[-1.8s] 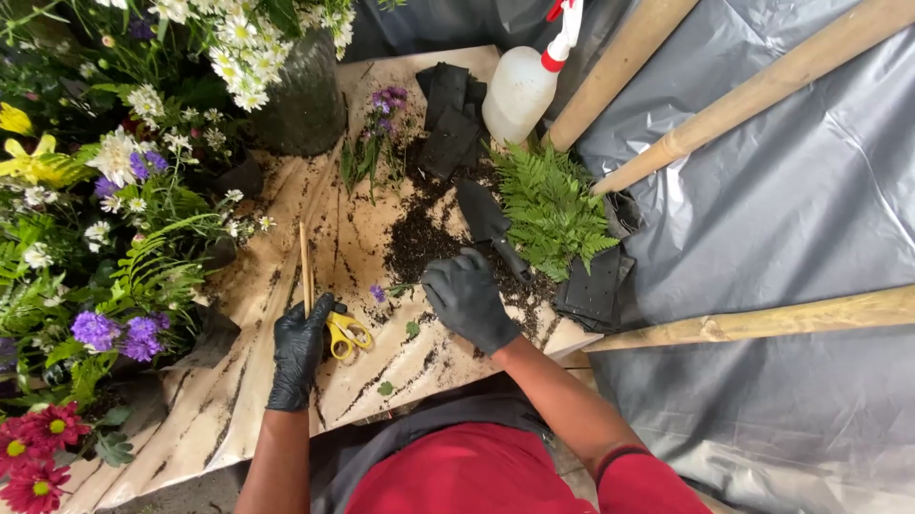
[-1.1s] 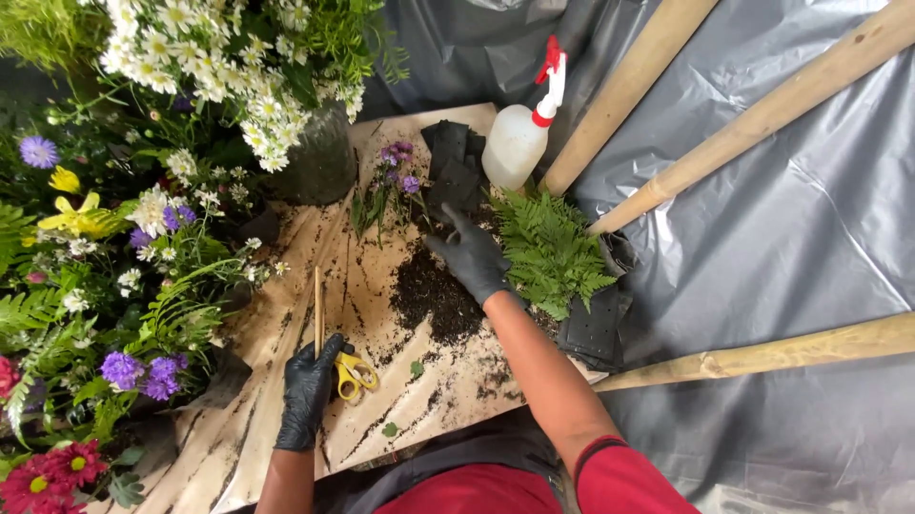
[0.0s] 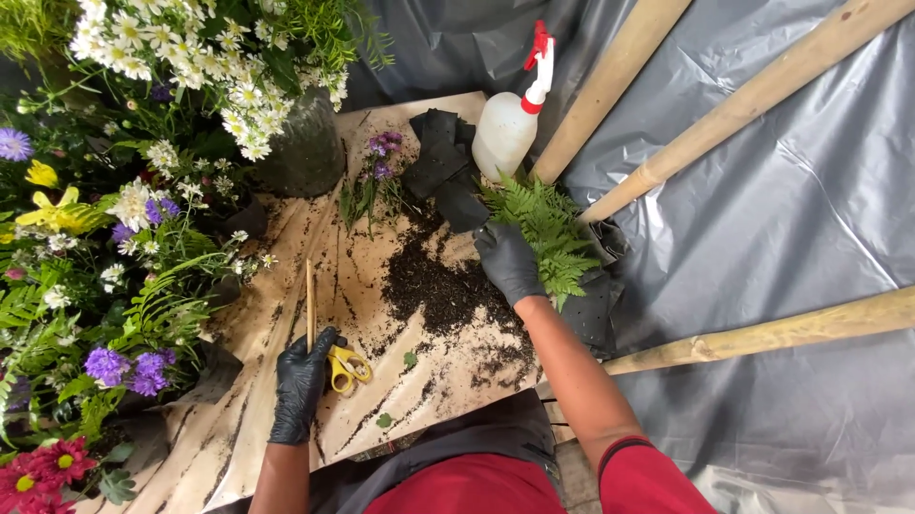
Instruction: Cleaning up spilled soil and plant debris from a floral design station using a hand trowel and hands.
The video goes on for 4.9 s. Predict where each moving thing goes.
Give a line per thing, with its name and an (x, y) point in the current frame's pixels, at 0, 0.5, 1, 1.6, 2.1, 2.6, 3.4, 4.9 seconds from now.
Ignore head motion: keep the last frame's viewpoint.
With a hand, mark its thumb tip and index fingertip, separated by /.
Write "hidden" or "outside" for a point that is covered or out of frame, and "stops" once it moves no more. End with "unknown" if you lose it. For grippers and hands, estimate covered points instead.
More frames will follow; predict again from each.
black hand trowel: (466, 211) (458, 204) (458, 229) (439, 197) (426, 195) (446, 242) (436, 207) (509, 288)
thin wooden sticks: (310, 307) (313, 305) (313, 308) (311, 308) (311, 309) (314, 307) (312, 309) (365, 278)
yellow-handled scissors: (345, 366) (345, 366) (345, 366) (345, 366) (345, 366) (345, 366) (345, 366) (369, 342)
small purple flower sprig: (382, 170) (382, 170) (382, 170) (382, 170) (382, 170) (396, 225) (389, 191) (389, 191)
left hand: (341, 331)/(341, 338) (339, 334)/(339, 341) (336, 333)/(342, 339) (343, 332)/(340, 340) (345, 334)/(342, 341) (345, 334)/(343, 339) (345, 334)/(342, 338) (371, 301)/(371, 316)
right hand: (475, 240)/(483, 226) (479, 220)/(475, 207) (495, 239)/(483, 228) (490, 221)/(458, 198) (470, 211)/(440, 191) (492, 260)/(470, 246) (478, 240)/(457, 217) (531, 338)/(535, 308)

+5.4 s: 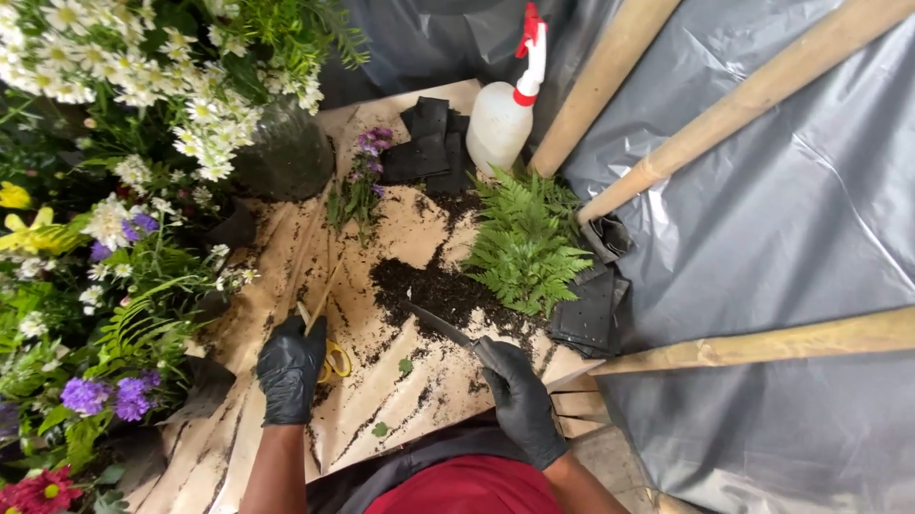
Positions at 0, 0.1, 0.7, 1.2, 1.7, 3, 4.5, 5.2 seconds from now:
black hand trowel: (449, 330) (455, 325) (467, 327) (528, 354) (524, 336) (501, 311) (488, 222) (444, 239)
thin wooden sticks: (320, 303) (321, 304) (316, 325) stops
bunch of green fern fronds: (526, 243) (526, 243) (526, 243) (548, 239) (563, 244) (561, 242) (538, 235) (538, 235)
left hand: (323, 316)/(315, 326) (323, 316)/(315, 332) (405, 299)/(393, 272) (532, 222)/(487, 209) (558, 210)/(542, 218) (555, 213)/(538, 217) (397, 282)/(394, 264) (393, 289)/(390, 270)
right hand: (487, 373)/(485, 339) (497, 370)/(494, 341) (514, 384)/(513, 348) (565, 416)/(562, 386) (557, 400)/(550, 360) (522, 382)/(516, 328) (509, 282)/(508, 241) (484, 296)/(472, 251)

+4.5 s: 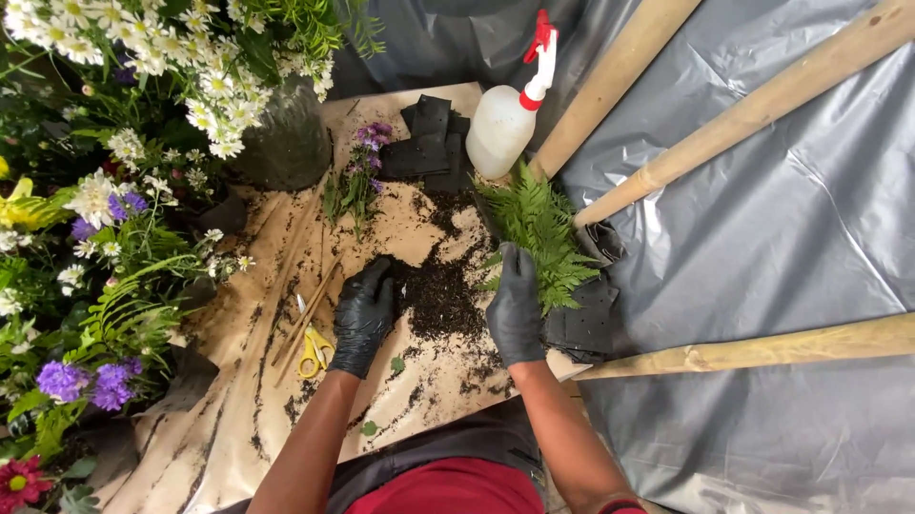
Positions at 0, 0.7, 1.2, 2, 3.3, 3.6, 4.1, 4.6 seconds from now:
black hand trowel: (489, 221) (445, 235) (443, 216) (430, 286) (369, 290) (367, 293) (374, 291) (363, 296)
bunch of green fern fronds: (540, 236) (540, 236) (540, 236) (500, 261) (508, 252) (508, 239) (511, 248) (519, 242)
left hand: (391, 278)/(389, 259) (388, 285)/(385, 265) (376, 272)/(370, 249) (388, 280)/(382, 258) (370, 308)/(372, 304) (355, 313)/(358, 312) (362, 312)/(367, 314) (352, 317)/(356, 318)
right hand: (507, 282)/(508, 241) (482, 294)/(473, 248) (481, 266)/(465, 226) (456, 339)/(454, 301) (433, 346)/(450, 297) (474, 299)/(449, 284) (524, 288)/(517, 280) (551, 311)/(533, 279)

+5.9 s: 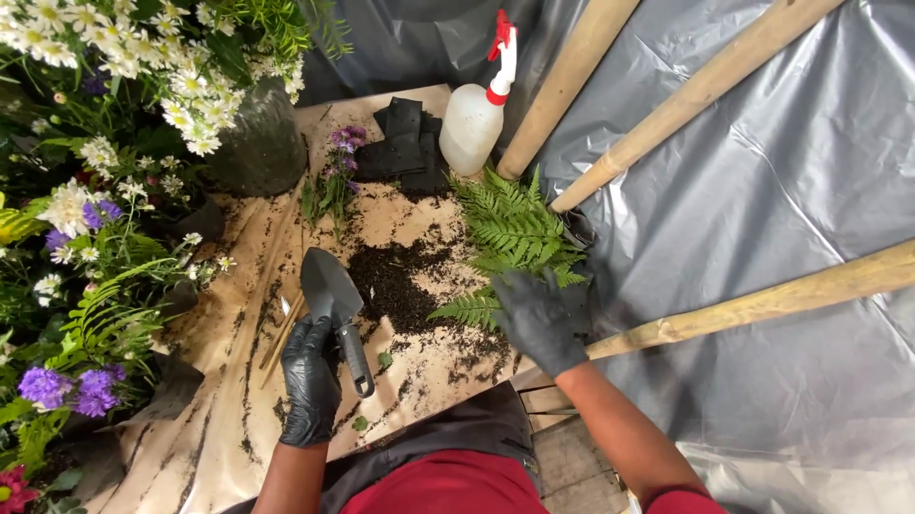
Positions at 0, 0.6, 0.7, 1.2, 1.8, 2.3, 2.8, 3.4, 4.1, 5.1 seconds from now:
black hand trowel: (335, 296) (333, 300) (330, 302) (326, 304) (317, 304) (295, 306) (465, 330) (438, 290) (438, 237) (442, 209)
thin wooden sticks: (280, 336) (280, 336) (280, 336) (280, 336) (280, 336) (280, 336) (280, 336) (305, 298) (299, 309) (301, 309)
left hand: (325, 322)/(329, 323) (326, 324)/(328, 322) (323, 326)/(325, 323) (318, 331)/(322, 324) (315, 335)/(317, 332) (303, 339)/(304, 332) (390, 337)/(391, 320) (310, 328)/(286, 312) (306, 344)/(273, 321) (308, 343)/(276, 318)
right hand: (493, 307)/(489, 275) (484, 295)/(486, 291) (504, 273)/(505, 269) (498, 318)/(492, 299) (476, 326)/(484, 295) (373, 322)/(379, 273) (490, 364)/(494, 328) (475, 324)/(474, 295) (452, 278)/(463, 252) (465, 239)/(465, 217)

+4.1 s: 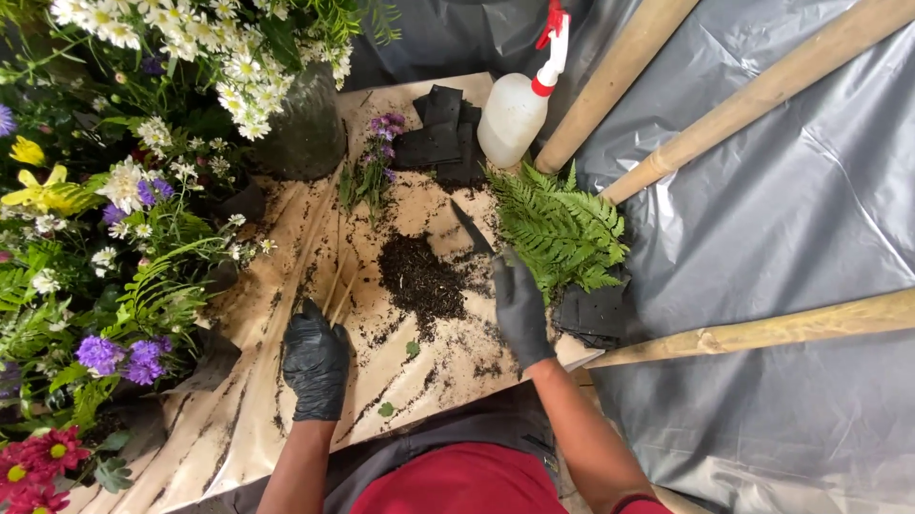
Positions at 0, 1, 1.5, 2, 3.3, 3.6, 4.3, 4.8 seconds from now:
black hand trowel: (475, 233) (479, 205) (479, 195) (456, 175) (430, 249) (454, 223) (513, 309) (477, 242)
thin wooden sticks: (336, 297) (340, 299) (340, 298) (339, 299) (341, 301) (341, 300) (316, 296) (299, 309)
yellow-handled scissors: hidden (323, 320) (324, 318) (322, 319) (324, 320) (325, 322) (340, 365) (325, 391)
left hand: (339, 330)/(309, 306) (341, 330)/(312, 304) (343, 328)/(313, 305) (342, 328)/(313, 306) (338, 326)/(310, 301) (345, 325)/(313, 305) (331, 321)/(308, 317) (319, 343)/(300, 337)
right hand: (487, 275)/(499, 249) (500, 236)/(502, 214) (495, 228)/(503, 202) (472, 204)/(478, 179) (467, 261)/(455, 243) (474, 259)/(471, 242) (524, 362)/(538, 327) (481, 291)/(490, 256)

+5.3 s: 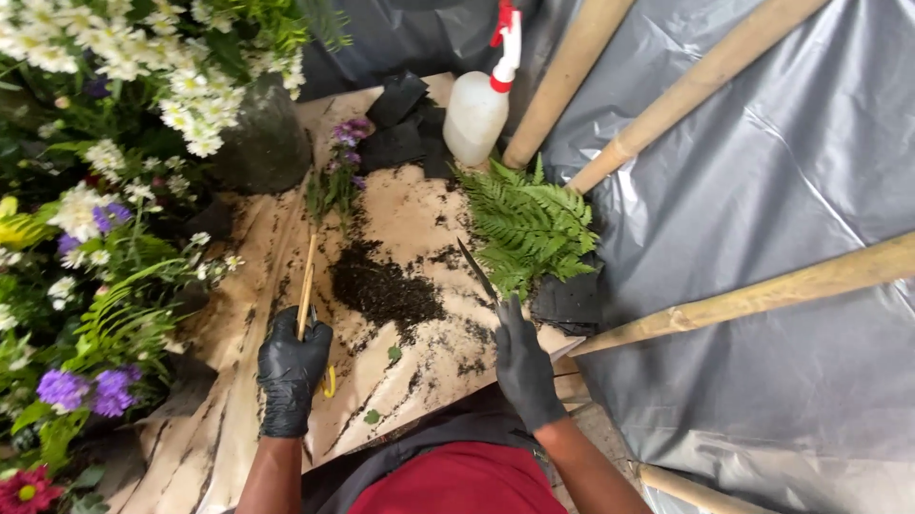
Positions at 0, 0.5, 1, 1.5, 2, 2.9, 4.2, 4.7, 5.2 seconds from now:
black hand trowel: (479, 274) (460, 302) (446, 327) (525, 322) (529, 316) (486, 325) (521, 329) (432, 265) (436, 296)
thin wooden sticks: (306, 290) (310, 289) (343, 285) (343, 293) (345, 298) (327, 300) (336, 296) (279, 318) (276, 318)
yellow-handled scissors: (329, 374) (330, 374) (353, 373) (352, 381) (352, 386) (339, 388) (346, 384) (306, 412) (304, 407)
stack of perforated black plastic bags: (568, 300) (568, 300) (568, 300) (568, 300) (568, 300) (525, 309) (577, 307) (566, 313) (566, 313)
left hand: (323, 321)/(309, 318) (327, 323)/(318, 309) (350, 318)/(342, 306) (351, 328)/(342, 317) (358, 333)/(347, 328) (338, 335)/(330, 317) (346, 333)/(340, 318) (307, 356)/(294, 355) (307, 352)/(299, 349)
right hand: (497, 328)/(508, 292) (478, 357)/(494, 318) (473, 382)/(485, 344) (532, 375)/(548, 346) (533, 363)/(551, 337) (497, 378)/(511, 339) (533, 386)/(546, 356) (446, 315)/(452, 283) (486, 324)/(477, 296)

